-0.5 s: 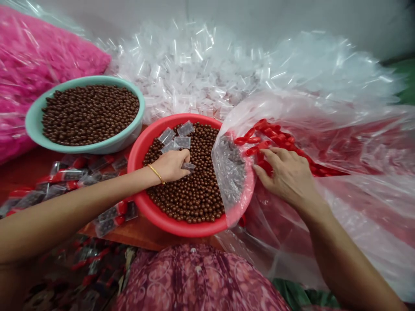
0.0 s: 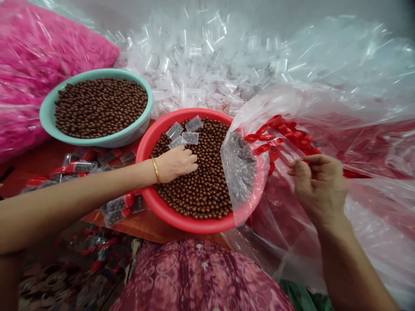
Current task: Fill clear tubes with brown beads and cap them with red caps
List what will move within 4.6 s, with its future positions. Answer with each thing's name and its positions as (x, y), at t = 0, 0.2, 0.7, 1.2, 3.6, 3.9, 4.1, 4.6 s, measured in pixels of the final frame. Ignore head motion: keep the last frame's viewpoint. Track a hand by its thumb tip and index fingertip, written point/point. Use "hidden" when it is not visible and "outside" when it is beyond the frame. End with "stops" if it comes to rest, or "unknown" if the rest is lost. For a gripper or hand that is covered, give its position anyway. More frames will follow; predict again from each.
clear plastic tube: (195, 167) (196, 168) (211, 148) (199, 149) hidden hidden hidden hidden
red cap: hidden (299, 171) (269, 158) (219, 142) hidden hidden hidden hidden
clear plastic tube: (177, 143) (177, 143) (177, 143) (177, 143) (177, 143) (180, 146) (178, 159) (208, 158)
red cap: hidden hidden hidden hidden (275, 155) (287, 160) (296, 164) (293, 165)
left hand: (187, 168)/(189, 170) (193, 165)/(192, 168) (211, 155)/(213, 148) (202, 161)/(204, 150) (157, 152)/(159, 153) (179, 152)/(172, 146) (179, 164)/(170, 165) (213, 160)/(208, 163)
right hand: (293, 162)/(297, 160) (304, 159)/(296, 159) (263, 162)/(261, 148) (215, 142)/(217, 143) (269, 154)/(271, 158) unknown

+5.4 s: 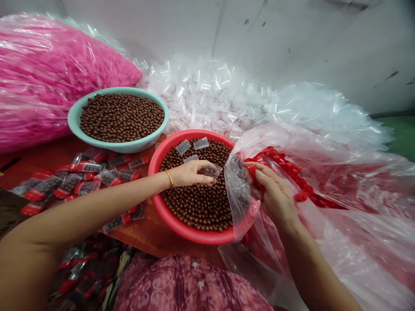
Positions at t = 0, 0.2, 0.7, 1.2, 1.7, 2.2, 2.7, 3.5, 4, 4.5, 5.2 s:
clear plastic tube: (211, 171) (210, 171) (211, 168) (197, 150) (203, 156) (207, 162) (205, 163) (207, 179) (208, 187) hidden hidden
red cap: (253, 170) (239, 167) (220, 161) (210, 185) (218, 143) (220, 151) (210, 156) (216, 179) (218, 187) hidden hidden
clear plastic tube: (191, 159) (191, 159) (191, 159) (191, 159) (191, 159) (191, 159) (191, 159) (191, 159) (191, 159) (191, 159) (193, 172)
red cap: hidden hidden hidden hidden hidden hidden hidden hidden hidden (268, 173) (292, 194)
left hand: (217, 184)/(219, 173) (214, 184)/(217, 173) (212, 180)/(217, 172) (201, 164)/(205, 150) (206, 171)/(210, 161) (213, 172)/(214, 164) (212, 173)/(211, 168) (208, 190)/(204, 187) (209, 191)/(207, 188) (119, 166)/(122, 161) (198, 173)/(191, 174)
right hand: (253, 172)/(244, 167) (237, 169)/(230, 164) (222, 167)/(216, 160) (215, 187)/(215, 189) (205, 150)/(207, 151) (219, 156)/(212, 154) (216, 168)/(206, 147) (228, 142)/(202, 145) (235, 146)/(203, 143) (263, 174)/(263, 172) (277, 191)/(277, 190)

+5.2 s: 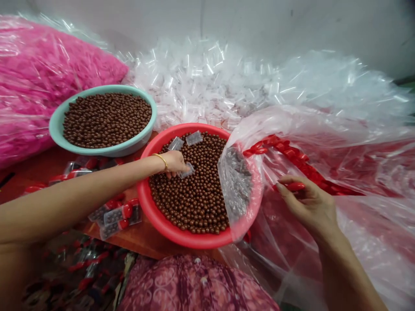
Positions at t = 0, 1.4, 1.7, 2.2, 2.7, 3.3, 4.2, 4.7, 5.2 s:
clear plastic tube: (186, 171) (200, 157) (199, 157) (202, 161) (200, 163) (197, 162) (204, 179) (194, 179) hidden
red cap: (296, 187) (225, 151) (222, 153) (210, 154) (203, 157) (203, 156) (208, 178) (202, 179) hidden
left hand: (192, 171)/(184, 174) (209, 166)/(207, 160) (207, 166)/(205, 158) (209, 171)/(210, 164) (203, 174)/(207, 164) (205, 173)/(205, 167) (206, 191)/(204, 188) (201, 187)/(194, 186) (117, 179)/(123, 174)
right hand: (278, 185)/(279, 183) (215, 159)/(215, 153) (214, 158)/(214, 157) (212, 158)/(204, 154) (207, 162)/(199, 154) (212, 161)/(201, 153) (214, 141)/(191, 133) (226, 143)/(202, 129) (311, 185)/(302, 182)

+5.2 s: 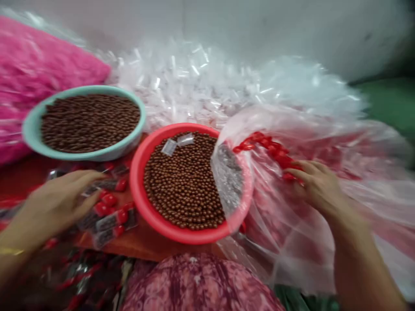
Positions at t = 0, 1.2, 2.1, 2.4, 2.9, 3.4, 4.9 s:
clear plastic tube: (169, 147) (178, 155) (198, 156) (194, 160) (193, 161) (193, 173) (168, 179)
red cap: (289, 176) (284, 185) (283, 183) (248, 159) (199, 152) (203, 170) (178, 175)
left hand: (106, 185)/(113, 178) (177, 152)/(184, 157) (201, 166)/(204, 159) (200, 171)/(202, 160) (201, 170)/(200, 165) (203, 186)/(198, 181) (178, 183)/(172, 182)
right hand: (290, 174)/(284, 172) (275, 186)/(273, 188) (273, 188)/(269, 185) (248, 164)/(236, 168) (204, 161)/(194, 145) (208, 180)/(197, 161) (215, 138)/(203, 140)

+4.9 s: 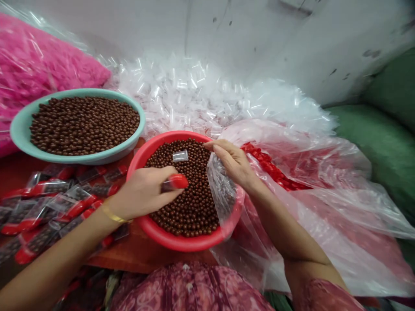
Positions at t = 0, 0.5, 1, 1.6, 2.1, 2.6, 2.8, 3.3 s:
clear plastic tube: (180, 156) (180, 156) (188, 161) (199, 166) (196, 171) (191, 171) stops
red cap: hidden (245, 163) (262, 170) (259, 174) (203, 161) (199, 163) (197, 167) (199, 168)
left hand: (178, 189)/(171, 188) (143, 174)/(141, 172) (178, 163)/(173, 165) (197, 174)/(200, 168) (199, 183)/(203, 172) (199, 178)/(197, 173) (193, 180)/(189, 177) (195, 181)/(190, 180)
right hand: (214, 148)/(202, 148) (235, 161)/(236, 159) (268, 172)/(258, 172) (263, 175)/(256, 180) (209, 166)/(199, 158) (202, 171)/(194, 157) (199, 175)/(189, 162) (205, 154)/(193, 160)

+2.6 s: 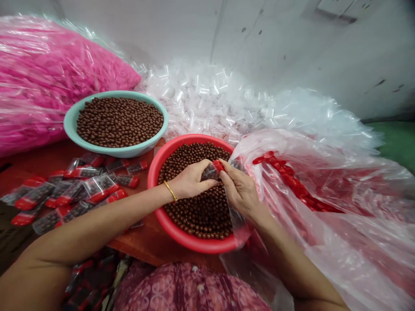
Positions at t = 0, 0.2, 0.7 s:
left hand: (217, 181)/(214, 175) (210, 182)/(207, 178) (211, 183)/(207, 181)
right hand: (221, 174)/(214, 159) (218, 177)/(209, 163) (227, 157)/(212, 163)

